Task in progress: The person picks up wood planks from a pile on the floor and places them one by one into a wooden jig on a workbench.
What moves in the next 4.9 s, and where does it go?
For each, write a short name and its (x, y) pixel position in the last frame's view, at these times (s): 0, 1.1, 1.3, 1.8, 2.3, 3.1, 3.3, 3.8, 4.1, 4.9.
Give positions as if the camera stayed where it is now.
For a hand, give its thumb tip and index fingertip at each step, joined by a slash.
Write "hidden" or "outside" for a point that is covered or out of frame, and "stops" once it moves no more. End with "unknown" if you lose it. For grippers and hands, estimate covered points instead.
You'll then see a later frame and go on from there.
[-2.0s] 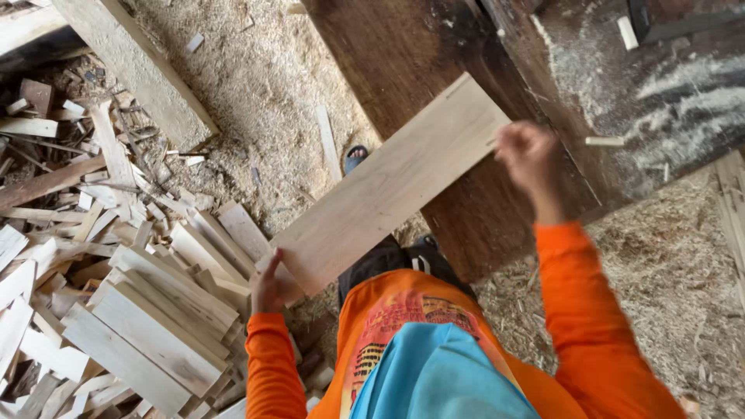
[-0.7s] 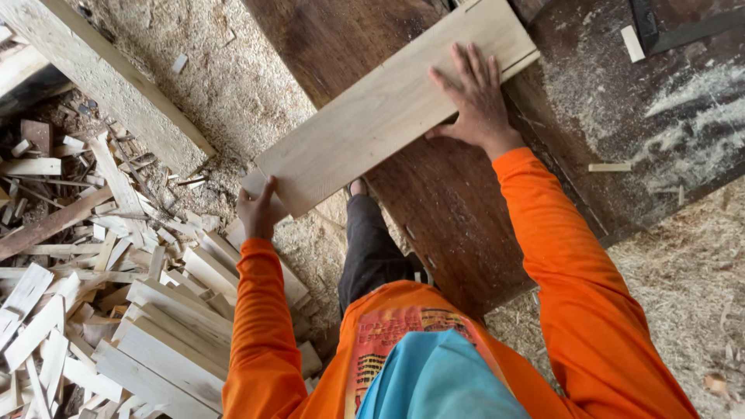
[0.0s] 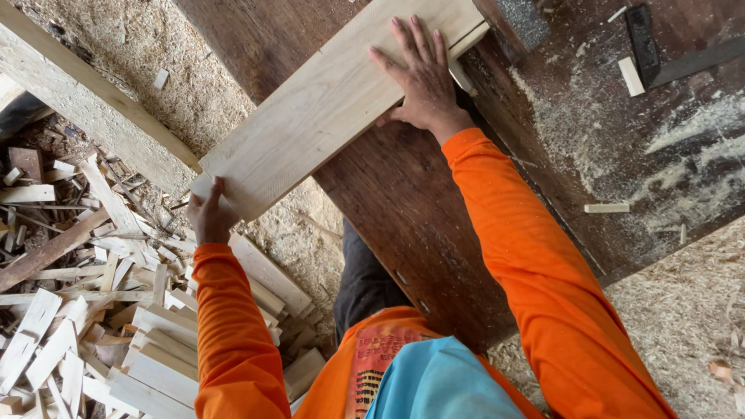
pale wooden plank with tenon ends: (338, 102) (221, 12) (218, 26) (352, 218) (370, 197) (336, 96) (326, 83) (302, 60) (308, 62) (249, 15)
left hand: (216, 181)/(214, 181) (136, 83)/(137, 88) (131, 119)/(143, 121) (180, 280)/(211, 251) (246, 245)/(257, 256) (218, 178)/(219, 181) (203, 164)/(205, 169) (187, 143)/(189, 153) (189, 143)/(192, 150) (142, 85)/(144, 101)
right hand: (381, 126)/(372, 48) outside (270, 9)/outside (361, 232)/(387, 187) (420, 230)/(423, 161) (384, 125)/(371, 40) (373, 110)/(355, 21) (357, 82)/outside (359, 83)/outside unknown

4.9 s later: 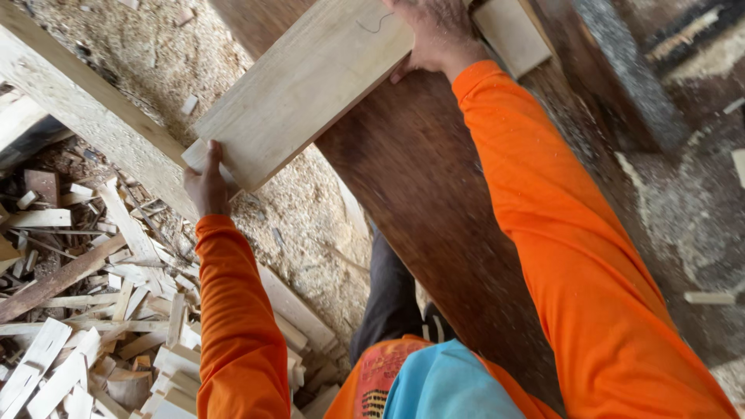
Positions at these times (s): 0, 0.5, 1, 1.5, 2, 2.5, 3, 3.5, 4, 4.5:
pale wooden plank with tenon ends: (320, 72) (319, 124) (461, 298) (427, 196) (400, 154) (408, 213) (469, 282) (454, 247) (413, 181) (398, 153)
left hand: (211, 145)/(207, 157) (202, 209)/(215, 217) (386, 355)/(345, 336) (363, 259)/(320, 260) (331, 218)/(288, 218) (348, 267)/(308, 256) (398, 330)/(383, 282) (369, 323)/(361, 282) (367, 236)/(323, 233) (346, 214)/(302, 212)

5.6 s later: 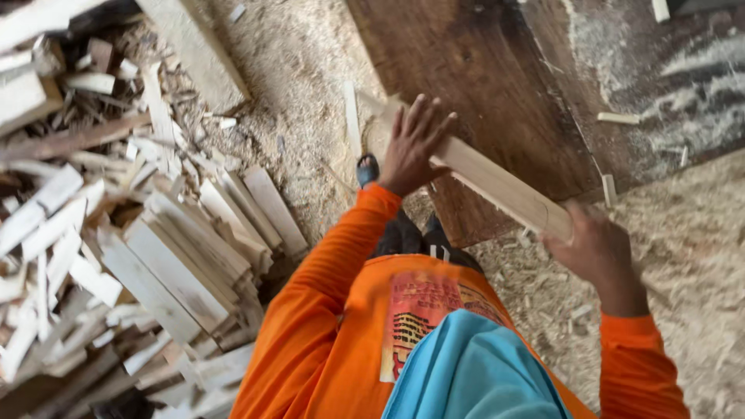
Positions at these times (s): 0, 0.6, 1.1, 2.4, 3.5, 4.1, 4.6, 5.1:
pale wooden plank with tenon ends: (501, 190) (467, 186) (397, 259) outside outside hidden hidden hidden
knotty wooden plank with slotted ends: hidden hidden hidden outside outside (408, 392) (431, 314) (400, 203)
left hand: (452, 171)/(449, 118) (340, 341)/(339, 350) (380, 392)/(387, 395) outside/(540, 409) outside outside/(426, 400) outside/(338, 409) (277, 285)/(283, 278)
right hand: (539, 235)/(562, 207) (492, 233)/(505, 219) (405, 259)/(412, 253) outside outside/(427, 409) (416, 415)/(404, 400) (495, 274)/(489, 241) (490, 167)/(516, 146)

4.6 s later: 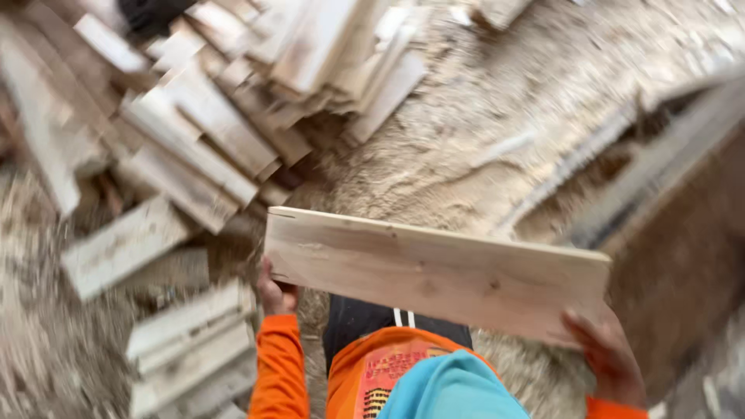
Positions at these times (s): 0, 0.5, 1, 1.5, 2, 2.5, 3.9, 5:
knotty wooden plank with slotted ends: (436, 274) (514, 193) (587, 180) (663, 129) (667, 103) (684, 67) (663, 17) (551, 171)
left hand: (259, 263)/(278, 246) (384, 118)/(389, 119) (485, 93)/(485, 93) (608, 30)/(593, 29) outside outside outside (530, 49)/(506, 47)
right hand: (574, 306)/(570, 285) (618, 251)/(634, 259) (606, 224)/(670, 211) (691, 169)/outside (699, 139)/outside (714, 115)/outside outside (650, 202)/(705, 199)

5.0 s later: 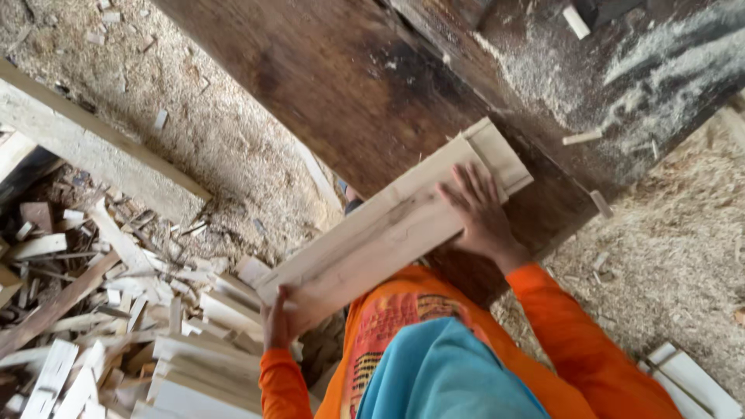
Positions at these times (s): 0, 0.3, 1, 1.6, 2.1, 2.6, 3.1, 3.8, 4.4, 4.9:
knotty wooden plank with slotted ends: (393, 227) (375, 164) (331, 96) (297, 74) (247, 38) (218, 29) (356, 180) (320, 86) (293, 60) (330, 137)
left hand: (280, 279)/(277, 278) (268, 252)/(266, 242) (221, 192)/(224, 190) (194, 167)/(196, 169) (153, 121)/(157, 122) (142, 135)/(161, 155) (283, 253)/(245, 229) (269, 157)/(234, 172) (244, 138)/(205, 148) (278, 195)/(245, 196)
right hand: (434, 237)/(438, 182) (419, 175)/(410, 112) (381, 107)/(358, 30) (353, 78)/outside (310, 28)/outside outside (390, 182)/(399, 144) (363, 62)/(351, 15) (336, 6)/outside (381, 95)/(358, 58)

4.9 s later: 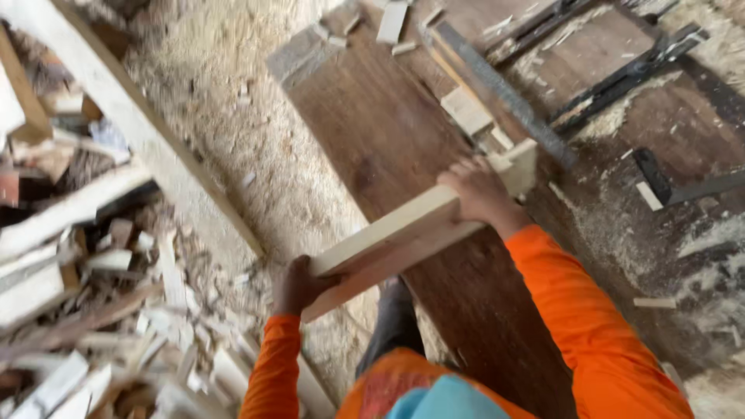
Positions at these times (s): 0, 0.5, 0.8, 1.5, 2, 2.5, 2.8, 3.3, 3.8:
knotty wooden plank with slotted ends: (402, 239) (436, 278) (447, 281) (410, 210) (392, 183) (381, 174) (371, 172) (490, 317) (436, 274)
left hand: (343, 277)/(313, 270) (378, 306)/(354, 272) (398, 341)/(395, 303) (368, 251)/(339, 241) (351, 225)/(322, 220) (346, 216)/(316, 214) (345, 212)/(316, 209) (429, 296)/(435, 248) (434, 404)/(430, 396)
right hand: (454, 215)/(441, 183) (489, 277)/(504, 238) (490, 277)/(505, 236) (456, 190)/(454, 165) (437, 162)/(427, 137) (425, 155)/(420, 129) (423, 139)/(410, 123) (529, 363)/(569, 344) (467, 323)/(490, 313)

